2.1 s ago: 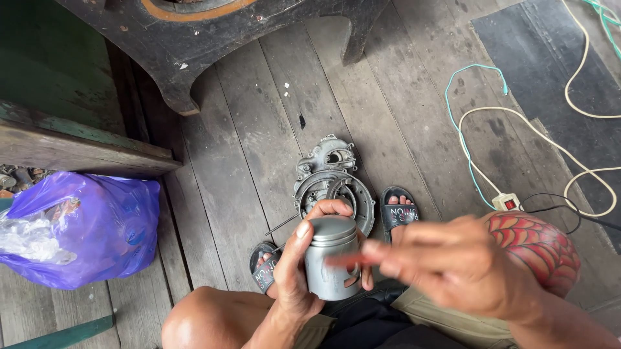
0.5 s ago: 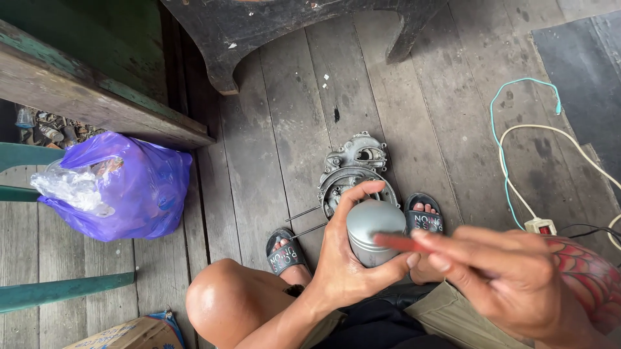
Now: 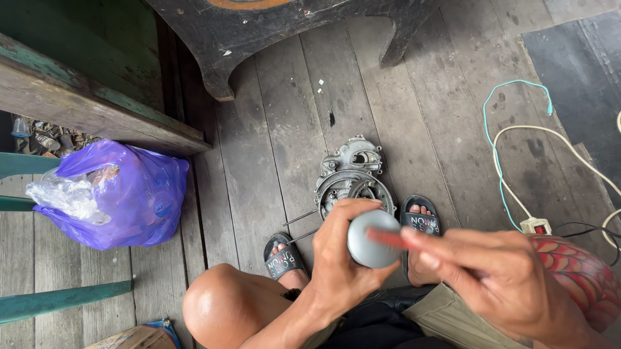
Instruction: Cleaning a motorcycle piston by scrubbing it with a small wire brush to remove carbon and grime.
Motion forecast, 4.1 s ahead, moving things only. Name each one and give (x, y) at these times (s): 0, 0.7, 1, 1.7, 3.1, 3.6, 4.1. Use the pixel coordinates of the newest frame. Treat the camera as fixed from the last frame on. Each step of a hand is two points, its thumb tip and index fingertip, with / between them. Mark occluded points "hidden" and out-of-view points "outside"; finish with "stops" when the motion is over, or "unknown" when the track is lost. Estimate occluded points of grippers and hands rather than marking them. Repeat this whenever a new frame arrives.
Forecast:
silver metal piston: (375, 239) (374, 243) (377, 244) (377, 247) (368, 261) (380, 270) (363, 260)
small red wire brush: (412, 242) (410, 262) (428, 234) (420, 244) (421, 249) (412, 269) (405, 270)
left hand: (397, 248)/(376, 204) (398, 248)/(377, 208) (397, 251)/(382, 209) (398, 250)/(381, 212) (353, 224)/(392, 226) (375, 252)/(402, 235) (350, 231)/(380, 217)
right hand: (431, 265)/(407, 236) (432, 272)/(408, 243) (448, 250)/(424, 225) (438, 267)/(415, 234) (442, 266)/(417, 245) (433, 282)/(410, 266) (424, 282)/(398, 264)

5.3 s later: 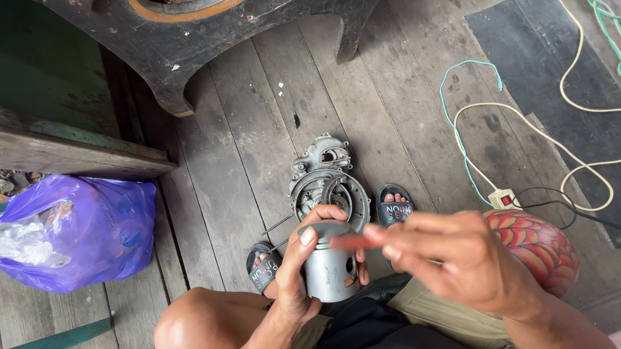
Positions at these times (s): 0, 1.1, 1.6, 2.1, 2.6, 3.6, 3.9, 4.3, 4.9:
silver metal piston: (330, 262) (335, 262) (333, 246) (324, 260) (332, 262) (331, 256) (335, 252) (331, 248) (339, 248)
small red wire brush: (376, 241) (376, 257) (361, 253) (379, 246) (376, 251) (375, 263) (381, 257) (381, 254) (380, 247)
left hand: (310, 234)/(342, 218) (340, 270)/(342, 220) (369, 253)/(330, 212) (320, 265)/(329, 216) (312, 245)/(336, 219) (368, 294)/(337, 218) (370, 284)/(340, 215) (368, 269)/(344, 213) (373, 278)/(349, 213)
right hand: (395, 257)/(370, 232) (397, 268)/(369, 252) (377, 261)/(351, 244) (390, 255)/(367, 224) (388, 260)/(389, 250) (382, 274)/(395, 266) (388, 266)/(397, 253) (389, 265)/(399, 249) (388, 259)/(400, 244)

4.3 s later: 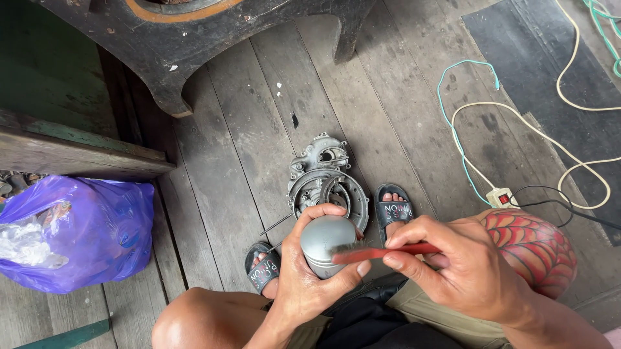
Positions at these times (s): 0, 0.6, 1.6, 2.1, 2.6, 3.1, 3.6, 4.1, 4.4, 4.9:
silver metal piston: (330, 247) (338, 247) (341, 247) (337, 246) (346, 251) (344, 252) (336, 247) stops
small red wire brush: (380, 253) (379, 246) (379, 246) (377, 248) (379, 251) (387, 236) stops
left hand: (367, 268)/(343, 212) (372, 277)/(348, 213) (374, 267)/(351, 215) (369, 263)/(346, 212) (374, 263)/(345, 210) (364, 259)/(351, 218) (364, 251)/(342, 212) stops
right hand: (388, 264)/(398, 249) (387, 258)/(399, 243) (388, 256)/(400, 250) (385, 256)/(396, 253) (387, 260)/(394, 256) (396, 246)/(399, 241) (399, 248)/(395, 234) stops

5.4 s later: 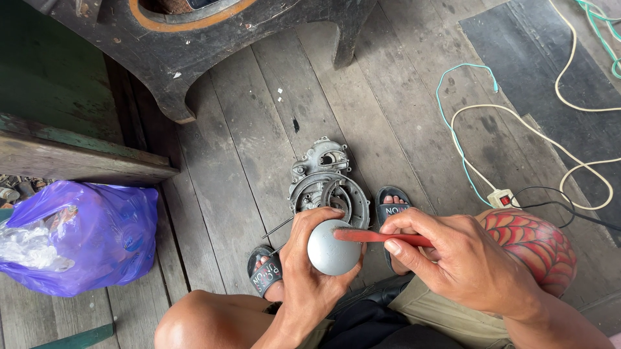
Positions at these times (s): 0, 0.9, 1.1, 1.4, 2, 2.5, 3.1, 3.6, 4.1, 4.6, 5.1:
right hand: (392, 251)/(387, 236) (390, 251)/(386, 236) (392, 252)/(387, 237) (393, 249)/(388, 231) (392, 255)/(389, 246) (390, 262)/(390, 250) (391, 258)/(388, 231) (391, 256)/(387, 233) (393, 248)/(365, 226) (398, 242)/(370, 222) (396, 241)/(368, 222)

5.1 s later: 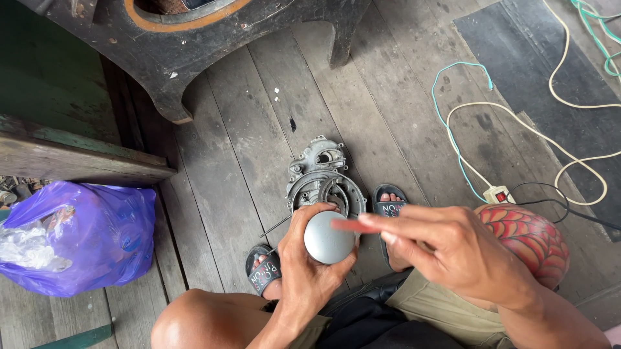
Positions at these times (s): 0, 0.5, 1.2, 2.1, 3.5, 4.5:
silver metal piston: (329, 238) (327, 236) (328, 238) (329, 241) (343, 248) (326, 238)
small red wire brush: (376, 228) (376, 225) (372, 233) (367, 249) (368, 241) (364, 257)
left hand: (353, 247)/(332, 207) (354, 245)/(330, 206) (351, 249)/(330, 208) (349, 255)/(332, 210) (365, 264)/(348, 221) (360, 254)/(332, 212)
right hand: (392, 239)/(363, 220) (392, 237)/(366, 217) (388, 246)/(359, 223) (386, 262)/(352, 243) (387, 254)/(356, 234) (385, 269)/(351, 252)

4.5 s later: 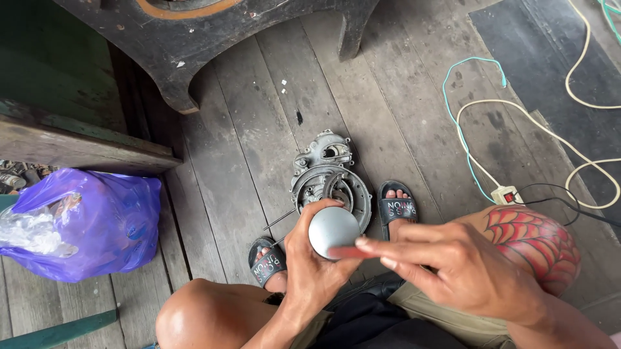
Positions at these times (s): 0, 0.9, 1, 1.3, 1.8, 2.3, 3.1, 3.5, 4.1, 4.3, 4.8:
silver metal piston: (334, 233) (332, 234) (331, 233) (332, 235) (332, 236) (333, 240) (333, 240) (346, 246) (342, 241) (337, 237) (341, 241)
small red wire brush: (374, 253) (377, 257) (385, 234) (385, 229) (384, 240) (383, 250) (380, 256) (383, 238) stops
left hand: (369, 250)/(341, 206) (368, 253)/(338, 207) (357, 249)/(339, 205) (361, 247)/(339, 207) (356, 253)/(338, 209) (361, 256)/(341, 210) (360, 258)/(339, 210) (362, 257)/(350, 218) (359, 254)/(345, 211) stops
right hand: (394, 265)/(360, 247) (396, 268)/(362, 252) (401, 246)/(375, 224) (400, 242)/(375, 220) (399, 255)/(370, 230) (399, 260)/(367, 243) (396, 265)/(365, 249) (398, 255)/(369, 230) (402, 252)/(371, 226) (401, 256)/(370, 229) (396, 246)/(369, 223)

